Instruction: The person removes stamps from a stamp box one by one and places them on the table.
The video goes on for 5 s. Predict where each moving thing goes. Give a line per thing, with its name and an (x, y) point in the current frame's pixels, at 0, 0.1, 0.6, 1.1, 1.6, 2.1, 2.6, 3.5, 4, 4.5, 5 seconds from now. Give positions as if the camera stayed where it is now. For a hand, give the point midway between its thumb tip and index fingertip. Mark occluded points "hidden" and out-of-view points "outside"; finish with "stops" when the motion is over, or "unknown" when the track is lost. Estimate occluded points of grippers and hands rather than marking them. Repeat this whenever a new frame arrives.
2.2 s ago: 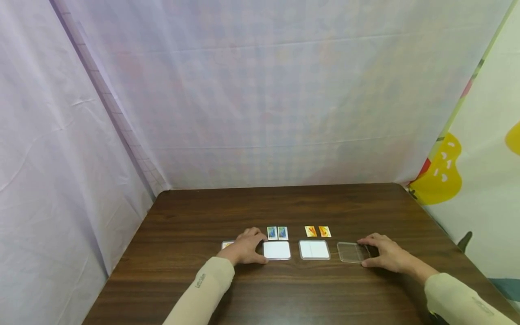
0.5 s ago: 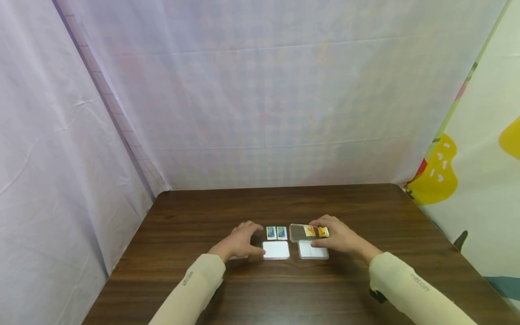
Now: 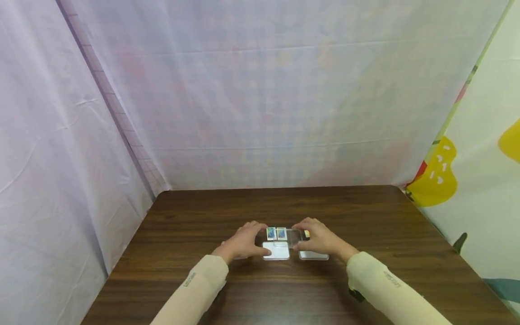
clear plastic box lid: (286, 238) (283, 238) (276, 242) (275, 248) (276, 249) (276, 249) (276, 249) (276, 249) (276, 249) (271, 248) (271, 248)
left hand: (276, 237) (277, 237) (276, 241) (274, 244) (275, 247) (275, 247) (275, 247) (276, 247) (275, 247) (267, 243) (251, 242)
right hand: (299, 236) (297, 237) (291, 239) (287, 244) (288, 245) (288, 246) (289, 247) (291, 249) (291, 248) (294, 237) (279, 241)

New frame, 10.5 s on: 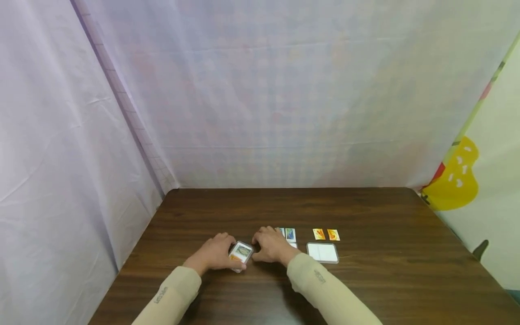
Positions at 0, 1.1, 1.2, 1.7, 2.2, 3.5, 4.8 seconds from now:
clear plastic box lid: (241, 254) (244, 250) (244, 249) (244, 249) (243, 249) (246, 245) (253, 234)
orange and yellow stamp: (236, 258) (239, 249) stops
right hand: (261, 248) (253, 247) (253, 247) (253, 247) (253, 247) (256, 242) (264, 231)

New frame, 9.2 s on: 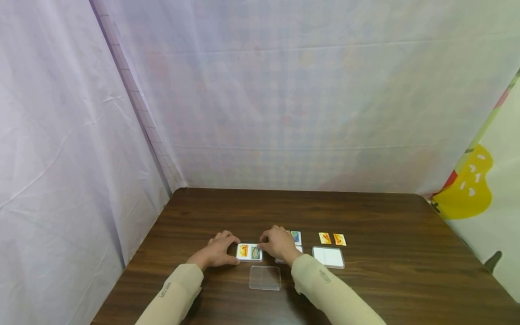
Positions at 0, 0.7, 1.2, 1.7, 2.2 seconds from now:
gray-green stamp: (256, 253) (257, 251) (258, 245) (258, 237) (260, 235)
right hand: (266, 242) (267, 241) (267, 235) (269, 228) (271, 226)

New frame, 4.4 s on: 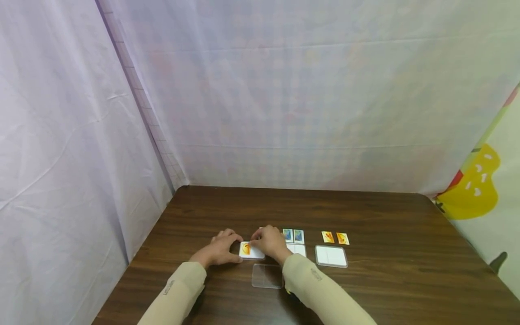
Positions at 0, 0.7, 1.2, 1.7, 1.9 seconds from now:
orange and yellow stamp: (247, 248) (248, 246) (247, 240) (251, 234) (251, 234)
right hand: (258, 239) (259, 239) (260, 234) (262, 229) (263, 228)

